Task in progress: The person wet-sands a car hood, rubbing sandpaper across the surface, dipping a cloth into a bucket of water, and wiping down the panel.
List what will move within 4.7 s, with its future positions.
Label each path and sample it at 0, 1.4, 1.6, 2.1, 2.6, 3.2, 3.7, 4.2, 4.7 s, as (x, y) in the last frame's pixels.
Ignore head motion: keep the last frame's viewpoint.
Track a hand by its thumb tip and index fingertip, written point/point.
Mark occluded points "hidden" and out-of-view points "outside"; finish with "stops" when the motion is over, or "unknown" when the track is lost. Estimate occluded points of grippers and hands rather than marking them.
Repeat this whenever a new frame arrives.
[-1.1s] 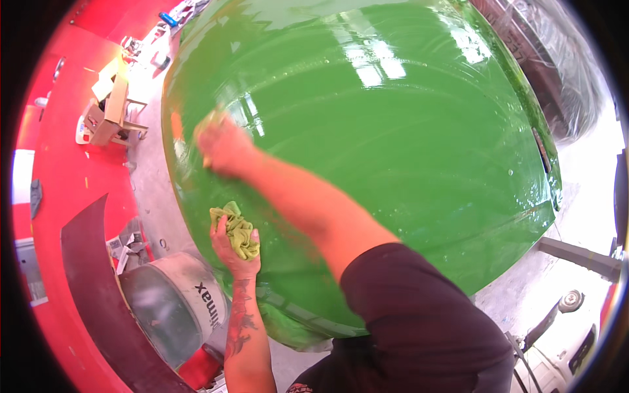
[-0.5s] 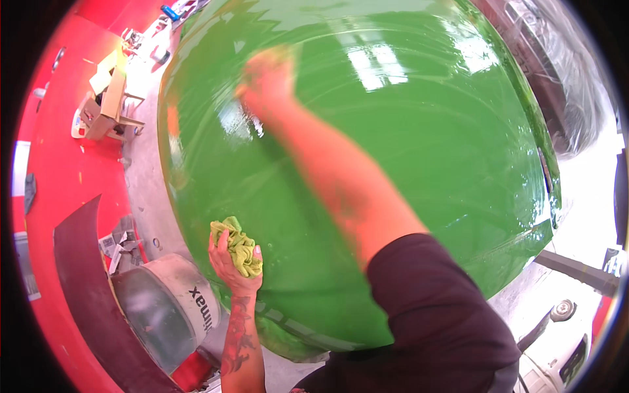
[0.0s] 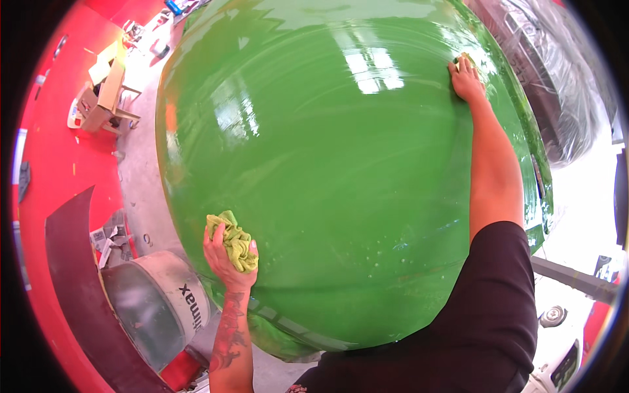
yellow sandpaper sheet: (463, 65) (487, 220) (450, 236) (391, 245) (211, 233) (230, 254) (241, 260) (305, 282) (244, 269)
crumpled yellow-green cloth: (234, 241) (233, 221) (245, 223) (207, 292) (248, 356) (248, 369) (262, 385) outside (273, 389)
left hand: (253, 243)/(221, 225) (244, 221)/(224, 211) (255, 230)/(239, 214) (217, 294)/(200, 282) (254, 355)/(244, 351) (253, 369)/(243, 366) (267, 384)/(256, 380) outside (278, 387)/(272, 386)
right hand: (449, 65)/(458, 57) (467, 223)/(485, 207) (426, 247)/(444, 225) (379, 271)/(373, 244) (228, 253)/(208, 241) (251, 274)/(229, 263) (257, 277)/(235, 265) (318, 302)/(294, 285) (261, 289)/(241, 276)

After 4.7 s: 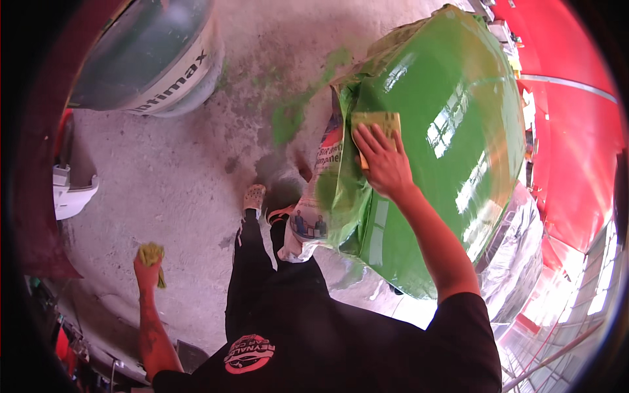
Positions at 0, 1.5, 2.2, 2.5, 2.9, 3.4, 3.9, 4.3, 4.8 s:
yellow sandpaper sheet: (376, 136) (421, 237) (411, 264) (385, 224) (360, 223) (368, 212) (373, 219) stops
crumpled yellow-green cloth: (151, 256) (175, 281) (209, 327) (220, 337) (202, 338) (201, 333) (204, 327) (219, 323) (222, 321)
left hand: (159, 258)/(153, 252) (182, 278)/(174, 270) (216, 325)/(208, 321) (227, 336)/(218, 332) (209, 336)/(200, 334) (209, 334)/(200, 330) (213, 326)/(204, 323) (228, 323)/(220, 319) (230, 322)/(222, 317)
right hand: (358, 159)/(356, 132) (402, 241)/(420, 227) (393, 269)/(409, 255) (358, 239)/(376, 214) (338, 246)/(346, 222) (345, 231)/(356, 206) (345, 238)/(362, 211) (348, 244)/(359, 220) (350, 240)/(359, 217)

